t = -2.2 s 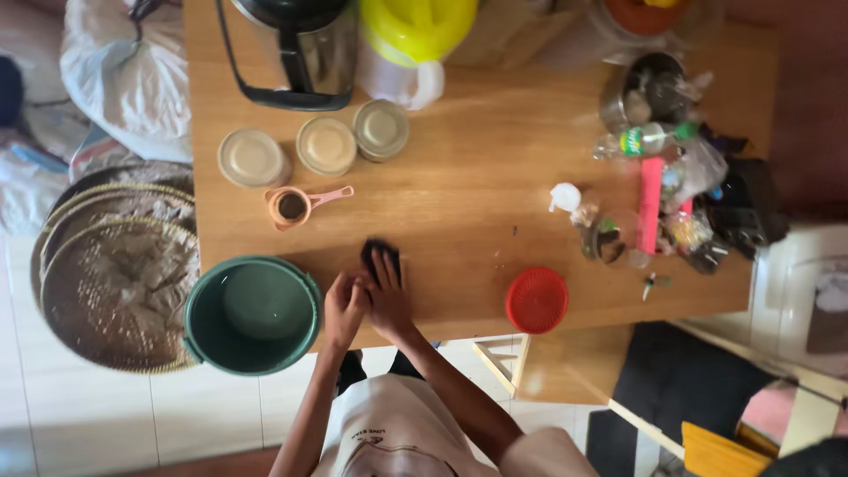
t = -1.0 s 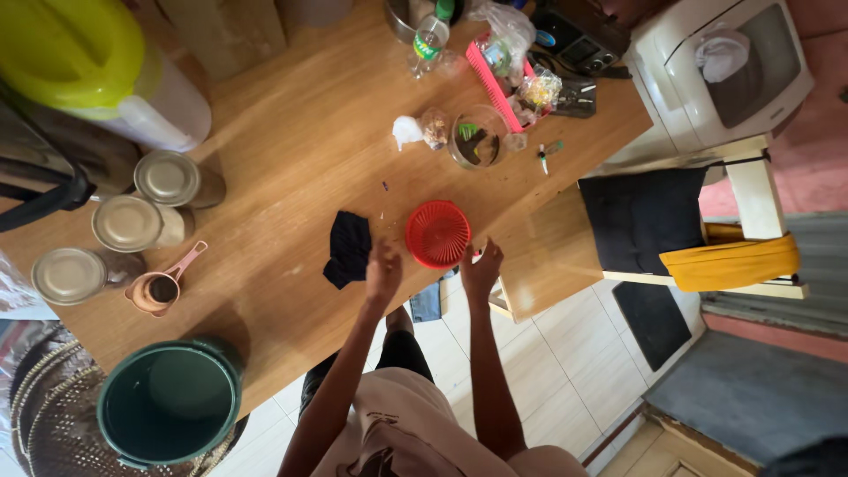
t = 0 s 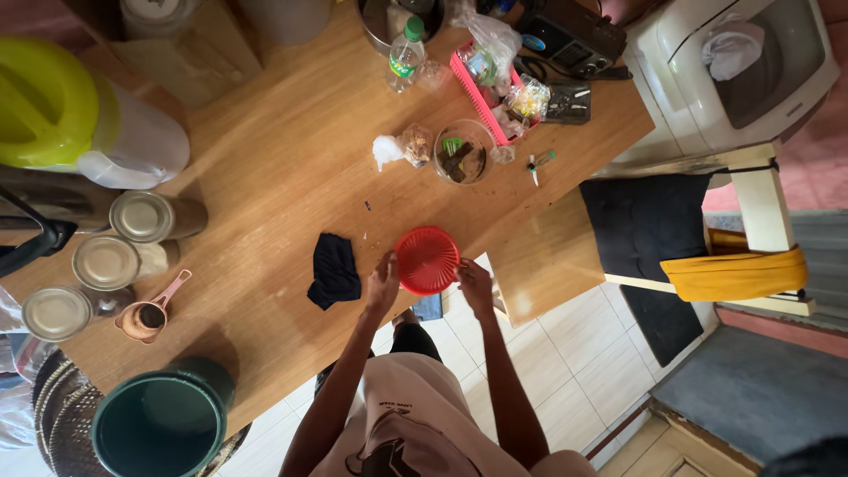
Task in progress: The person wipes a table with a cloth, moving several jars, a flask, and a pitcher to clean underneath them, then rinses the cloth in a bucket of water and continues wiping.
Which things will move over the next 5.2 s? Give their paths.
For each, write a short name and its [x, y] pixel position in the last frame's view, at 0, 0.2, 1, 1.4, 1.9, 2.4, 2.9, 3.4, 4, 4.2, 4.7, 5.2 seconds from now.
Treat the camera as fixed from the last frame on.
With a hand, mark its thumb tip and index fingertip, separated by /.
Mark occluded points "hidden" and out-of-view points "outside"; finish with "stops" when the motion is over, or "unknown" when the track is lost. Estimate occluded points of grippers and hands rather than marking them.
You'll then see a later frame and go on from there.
dark cloth: [334, 270] [334, 270] [334, 270] [334, 270] [334, 270] [334, 270] [334, 270] [334, 270] [341, 258] [352, 244] [337, 195] [281, 123]
red ribbed plastic lid: [427, 260] [424, 257] [408, 240] [402, 239] [464, 228] [442, 230] [338, 230] [204, 298] [177, 315] stops
metal mug with dark contents: hidden hidden hidden hidden [393, 240] [354, 236] [229, 288] [181, 322] hidden hidden hidden hidden
left hand: [393, 258]/[396, 251] [395, 256]/[394, 252] [380, 246]/[382, 255] [373, 246]/[372, 245] [376, 255]/[372, 243] [342, 254]/[350, 261] [228, 311]/[245, 310] [191, 342]/[199, 329] [212, 348]/[241, 332] [255, 331]/[269, 319] [262, 309]/[270, 297] [264, 256]/[262, 246]
right hand: [455, 268]/[456, 259] [450, 262]/[449, 257] [431, 237]/[430, 231] [426, 234]/[423, 228] [486, 227]/[483, 225] [467, 226]/[462, 225] [363, 219]/[361, 217] [221, 280]/[222, 280] [259, 290]/[260, 264] [292, 276]/[293, 249] [287, 223]/[285, 194] [246, 147]/[233, 116]

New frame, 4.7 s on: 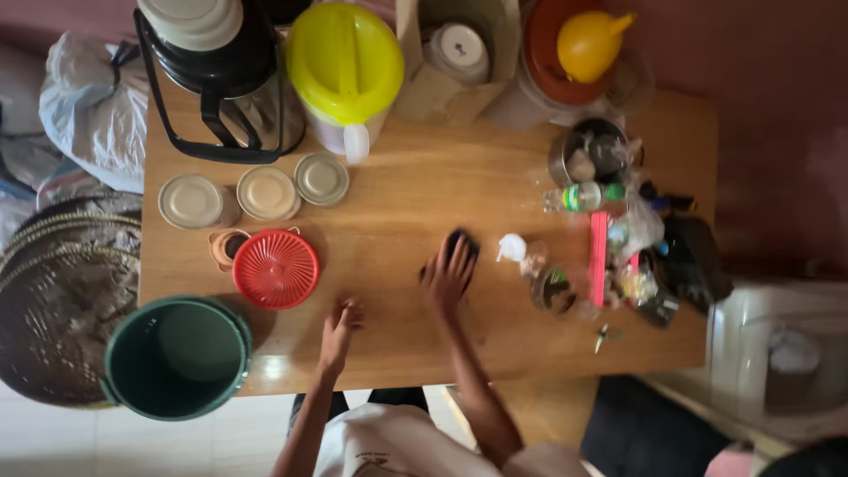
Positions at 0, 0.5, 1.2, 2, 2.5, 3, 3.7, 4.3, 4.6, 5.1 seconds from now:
dark cloth: [457, 254] [462, 175] [507, 180] [523, 223] [494, 227] [472, 207] [503, 302] [467, 290] [534, 385] [415, 306]
left hand: [350, 307]/[359, 300] [395, 274]/[397, 263] [445, 210]/[447, 200] [475, 218]/[476, 214] [478, 221]/[480, 217] [410, 290]/[415, 285] [392, 334]/[401, 330] [349, 381]/[356, 374] [378, 397]/[388, 388] [347, 398]/[355, 387]
right hand: [428, 260]/[446, 239] [447, 187]/[458, 162] [494, 171]/[513, 154] [519, 195]/[549, 189] [488, 208]/[516, 199] [455, 198]/[480, 180] [490, 293]/[518, 285] [452, 312]/[478, 301] [521, 374]/[548, 380] [391, 323]/[412, 305]

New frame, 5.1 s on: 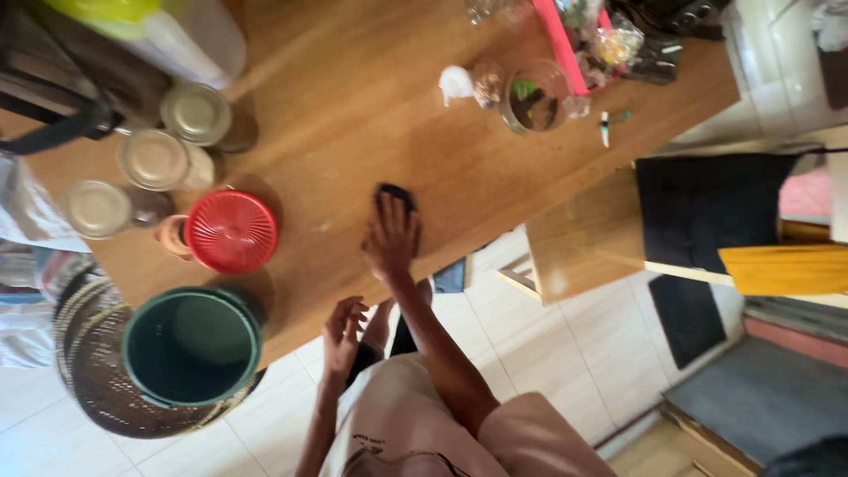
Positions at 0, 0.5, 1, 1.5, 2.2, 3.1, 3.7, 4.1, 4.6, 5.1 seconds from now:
dark cloth: [395, 208] [401, 212] [522, 195] [449, 180] [419, 167] [531, 175] [513, 162] [492, 217] [265, 346] [187, 355]
left hand: [356, 311]/[361, 299] [383, 318]/[387, 305] [367, 310]/[371, 298] [317, 317]/[327, 307] [306, 326]/[314, 315] [406, 272]/[410, 262] [413, 265]/[419, 257] [400, 276]/[415, 267] [263, 384]/[277, 368] [116, 465]/[130, 444]
right hand: [367, 230]/[374, 202] [371, 226]/[383, 199] [476, 197]/[497, 176] [435, 199]/[445, 173] [400, 193]/[403, 160] [500, 192]/[525, 164] [487, 177]/[505, 148] [497, 211]/[491, 199] [266, 309]/[238, 319] [200, 382]/[200, 367]

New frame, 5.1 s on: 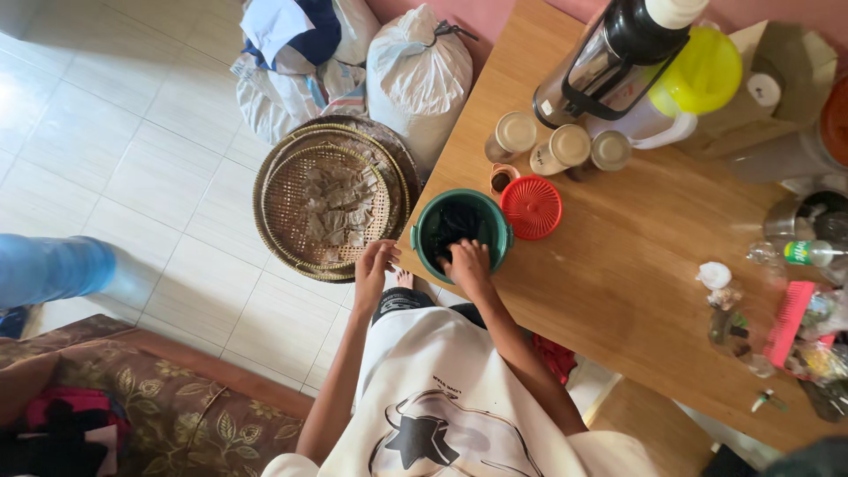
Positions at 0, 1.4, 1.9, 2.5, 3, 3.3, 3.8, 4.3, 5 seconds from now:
dark cloth: [457, 233] [451, 231] [471, 234] [463, 228] [467, 226] [462, 226] [464, 237] [473, 242] [470, 234]
left hand: [386, 246]/[396, 243] [398, 237]/[406, 229] [463, 240]/[472, 222] [455, 248]/[463, 240] [421, 239]/[424, 223] [414, 242]/[420, 231] [424, 241]/[438, 233] [414, 240]/[425, 234] [414, 242]/[425, 235]
right hand: [444, 255]/[450, 247] [457, 245]/[459, 239] [479, 238]/[481, 230] [476, 220]/[457, 213] [471, 213]/[466, 220] [472, 211]/[461, 214] [481, 227]/[472, 223] [481, 221]/[469, 222] [477, 213]/[471, 232]

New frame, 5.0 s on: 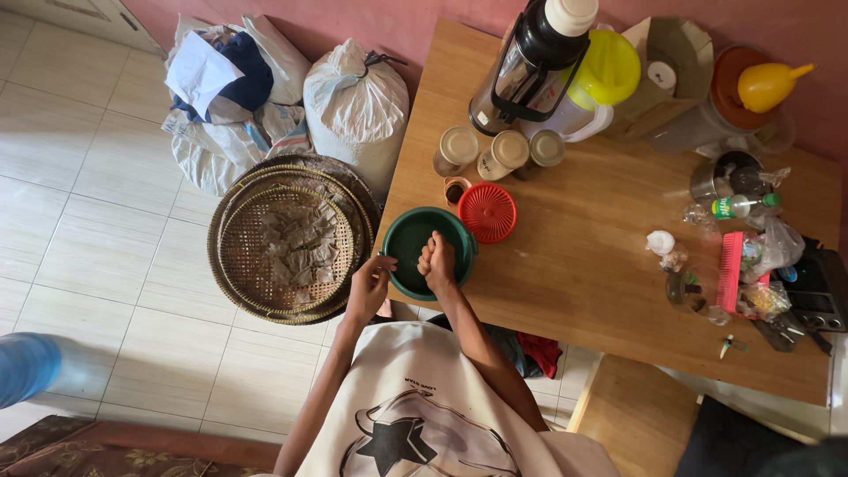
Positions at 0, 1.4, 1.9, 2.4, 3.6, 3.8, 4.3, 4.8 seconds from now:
dark cloth: [435, 252] [429, 282] [537, 285] [611, 302] [623, 265] stops
left hand: [384, 271]/[394, 262] [426, 289]/[423, 257] [500, 287]/[499, 280] [586, 300]/[594, 295] [612, 258]/[608, 251] [618, 257]/[610, 246] [589, 228]/[588, 221] [602, 279]/[604, 265]
right hand: [437, 231]/[435, 250] [434, 273]/[433, 266] [566, 293]/[565, 288] [637, 295]/[638, 292] [630, 283]/[636, 269] [633, 287]/[639, 267] [645, 274]/[649, 269] [644, 259]/[651, 263]

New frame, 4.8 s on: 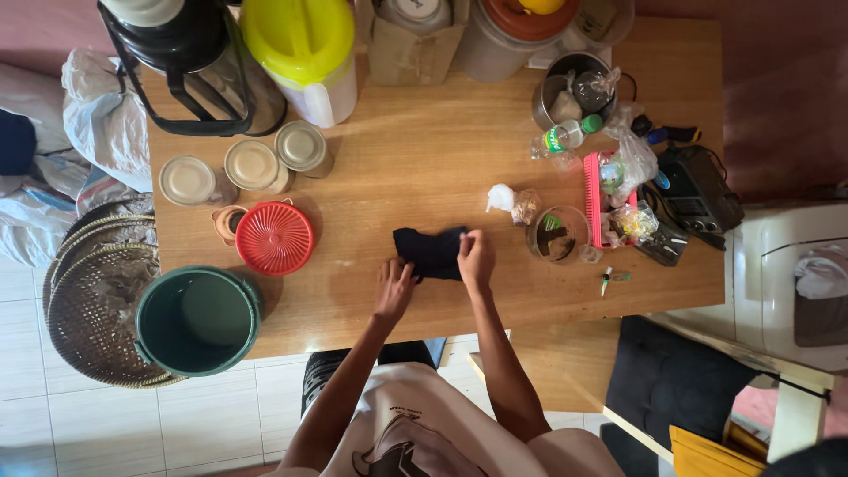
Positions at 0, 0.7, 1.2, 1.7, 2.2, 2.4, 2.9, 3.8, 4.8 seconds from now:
dark cloth: [431, 252] [420, 233] [451, 233] [388, 288] [357, 287] [420, 310] [363, 298] [487, 285] [488, 215]
small knotted plastic bag of food: [514, 203] [514, 203] [514, 203] [514, 203] [514, 203] [514, 203] [514, 203] [514, 192] [385, 180]
left hand: [416, 279]/[411, 264] [365, 296]/[362, 278] [342, 290]/[337, 271] [310, 291]/[310, 278] [304, 289]/[309, 274] [310, 285]/[314, 274] [324, 288]/[330, 277] [520, 205]/[528, 174] [399, 190]/[384, 183]
right hand: [461, 236]/[469, 238] [399, 220]/[416, 200] [430, 221]/[451, 201] [368, 285]/[385, 260] [316, 300]/[331, 271] [401, 304]/[421, 285] [333, 299]/[351, 274] [462, 284]/[477, 261] [463, 215]/[476, 189]

